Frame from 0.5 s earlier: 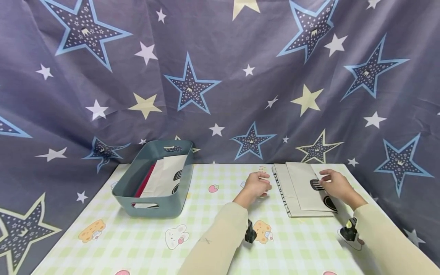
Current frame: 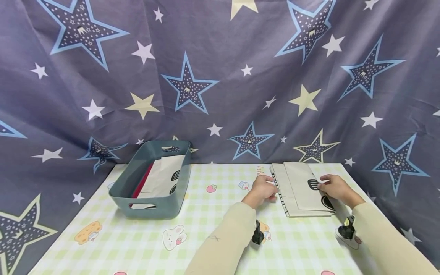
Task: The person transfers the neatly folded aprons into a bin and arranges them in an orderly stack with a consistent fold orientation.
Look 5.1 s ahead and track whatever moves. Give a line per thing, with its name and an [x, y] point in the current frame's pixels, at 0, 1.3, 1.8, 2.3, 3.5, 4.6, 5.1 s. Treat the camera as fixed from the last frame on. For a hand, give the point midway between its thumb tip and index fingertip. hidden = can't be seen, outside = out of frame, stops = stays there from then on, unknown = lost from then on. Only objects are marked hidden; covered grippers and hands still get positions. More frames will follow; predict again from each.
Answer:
folded cream apron with black utensil print: [301, 189] [301, 189] [296, 183] [283, 176] [251, 169] [210, 164] [191, 161]
left hand: [270, 186] [277, 185] [272, 181] [260, 173] [228, 165] [184, 160] [166, 159]
right hand: [313, 181] [307, 187] [301, 178] [291, 171] [261, 164] [221, 159] [204, 155]

